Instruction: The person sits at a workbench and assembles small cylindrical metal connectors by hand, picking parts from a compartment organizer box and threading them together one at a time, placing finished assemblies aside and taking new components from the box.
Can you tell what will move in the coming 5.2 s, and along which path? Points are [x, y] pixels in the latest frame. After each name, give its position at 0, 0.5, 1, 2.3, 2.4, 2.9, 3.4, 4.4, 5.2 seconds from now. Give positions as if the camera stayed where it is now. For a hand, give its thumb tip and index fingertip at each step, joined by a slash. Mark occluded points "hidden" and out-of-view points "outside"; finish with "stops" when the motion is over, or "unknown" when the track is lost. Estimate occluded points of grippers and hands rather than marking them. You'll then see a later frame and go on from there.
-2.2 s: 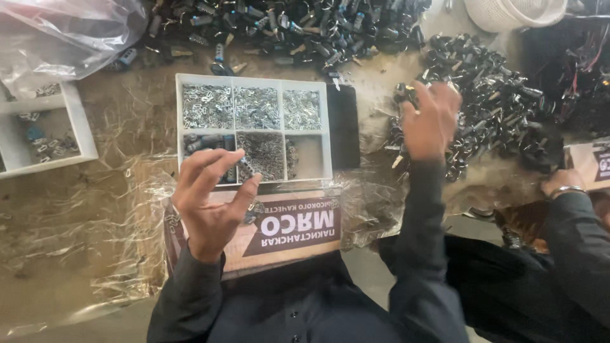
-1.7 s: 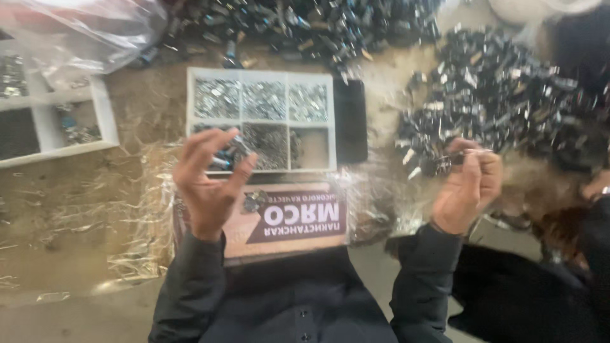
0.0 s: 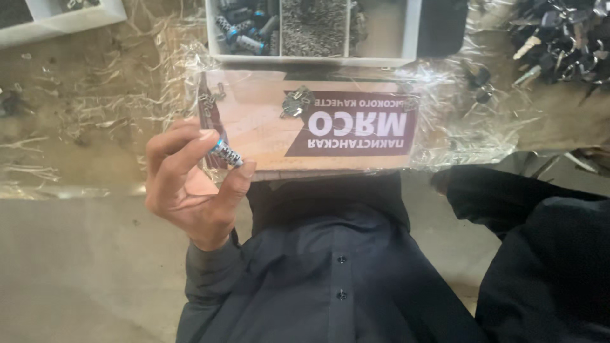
small slotted lock cylinder with blue ring: [228, 153] [221, 139] [229, 127] [348, 151] [349, 146] [338, 145] [227, 133] [300, 148] [338, 126]
left hand: [251, 163]/[214, 142] [246, 156]/[204, 131] [249, 138]/[212, 113] [353, 168]/[348, 130] [351, 164]/[346, 124] [335, 154]/[331, 115] [239, 152]/[211, 114] [304, 172]/[298, 126] [337, 141]/[335, 103]

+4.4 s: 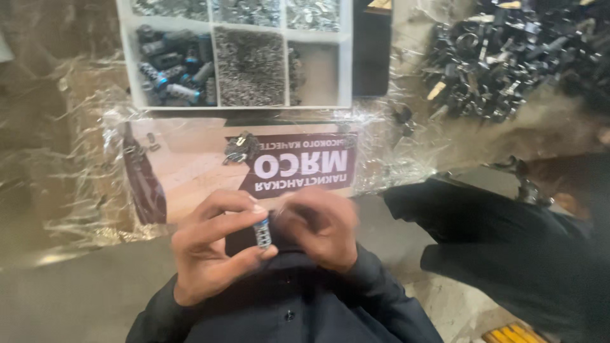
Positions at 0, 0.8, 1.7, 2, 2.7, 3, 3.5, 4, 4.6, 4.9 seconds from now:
small slotted lock cylinder with blue ring: [262, 232] [296, 205] [220, 192] [252, 202] [301, 208] [299, 208] [307, 213] [306, 202] [325, 209] [330, 211]
left hand: [267, 253]/[259, 214] [296, 217]/[294, 191] [231, 205]/[206, 175] [260, 213]/[246, 183] [295, 219]/[296, 189] [295, 221]/[293, 191] [306, 221]/[310, 195] [310, 214]/[307, 183] [325, 219]/[328, 190] [329, 223]/[332, 194]
right hand: [290, 223]/[289, 210] [305, 214]/[307, 197] [252, 194]/[269, 145] [293, 206]/[282, 197] [310, 207]/[318, 203] [309, 205]/[314, 203] [316, 216]/[319, 192] [322, 185]/[365, 146] [325, 201]/[356, 164] [338, 201]/[342, 188]

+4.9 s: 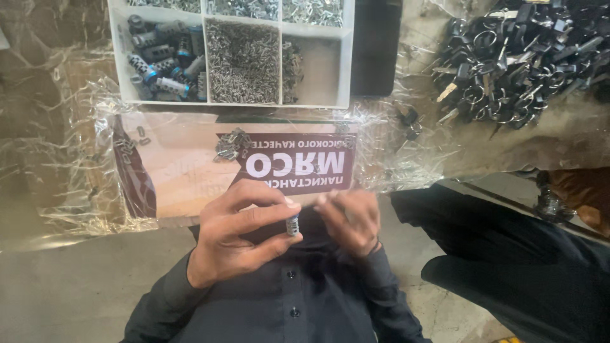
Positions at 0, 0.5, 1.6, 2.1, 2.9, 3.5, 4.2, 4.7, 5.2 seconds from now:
small slotted lock cylinder with blue ring: [293, 224] [301, 228] [284, 221] [293, 224] [291, 218] [223, 206] [222, 205] [242, 216] [241, 212]
left hand: [294, 235]/[293, 206] [299, 242]/[301, 211] [286, 232]/[281, 203] [295, 235]/[293, 206] [284, 228]/[286, 200] [231, 221]/[213, 190] [226, 216]/[210, 186] [244, 227]/[236, 197] [245, 226]/[234, 192]
right hand: [318, 208]/[321, 195] [333, 225]/[340, 228] [305, 200]/[324, 178] [320, 220]/[328, 218] [298, 217]/[304, 214] [253, 192]/[256, 167] [240, 205]/[253, 149] [274, 216]/[273, 212] [263, 214]/[266, 210]

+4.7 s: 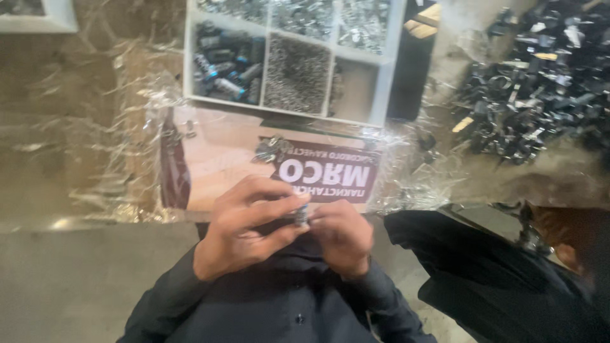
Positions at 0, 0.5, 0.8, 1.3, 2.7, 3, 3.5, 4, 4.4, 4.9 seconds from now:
small slotted lock cylinder with blue ring: [301, 215] [301, 211] [302, 212] hidden [322, 199] [323, 208] [318, 222] hidden hidden hidden
black-headed keys on a ring: hidden hidden hidden hidden [359, 194] [343, 205] [338, 218] hidden hidden hidden
black-headed keys on a ring: hidden hidden hidden hidden hidden hidden hidden hidden [527, 68] [532, 108]
left hand: [298, 226]/[302, 197] [299, 225]/[301, 192] [297, 224]/[297, 194] [318, 226]/[334, 203] [313, 205]/[321, 189] [315, 216]/[326, 202] [308, 233]/[313, 213] [233, 242]/[223, 229] [255, 220]/[248, 201] [323, 225]/[319, 196]
right hand: [315, 220]/[318, 215] [313, 216]/[322, 212] [308, 216]/[315, 213] [335, 224]/[343, 209] [355, 202]/[361, 189] [344, 212]/[351, 199] [330, 224]/[334, 212] [428, 114]/[465, 61] [499, 73]/[534, 55] [516, 130]/[523, 122]

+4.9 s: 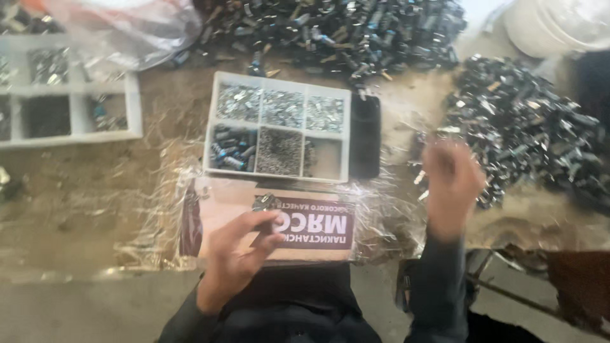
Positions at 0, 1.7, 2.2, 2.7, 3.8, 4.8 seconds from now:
black-headed keys on a ring: [427, 144] [327, 242] [324, 248] [328, 236] [314, 225] [316, 212]
right hand: [423, 160]/[424, 154] [301, 234]/[313, 239] [298, 237]/[311, 243] [310, 236]/[321, 228] [309, 231]/[321, 227] [278, 218]/[282, 201]

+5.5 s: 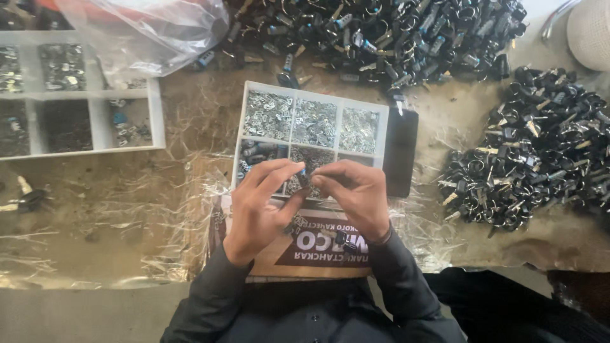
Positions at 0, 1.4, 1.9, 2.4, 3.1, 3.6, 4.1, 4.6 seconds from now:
left hand: [303, 192]/[298, 164] [300, 196]/[295, 175] stops
right hand: [318, 177]/[317, 171] [306, 173]/[306, 166] [314, 183]/[311, 183] stops

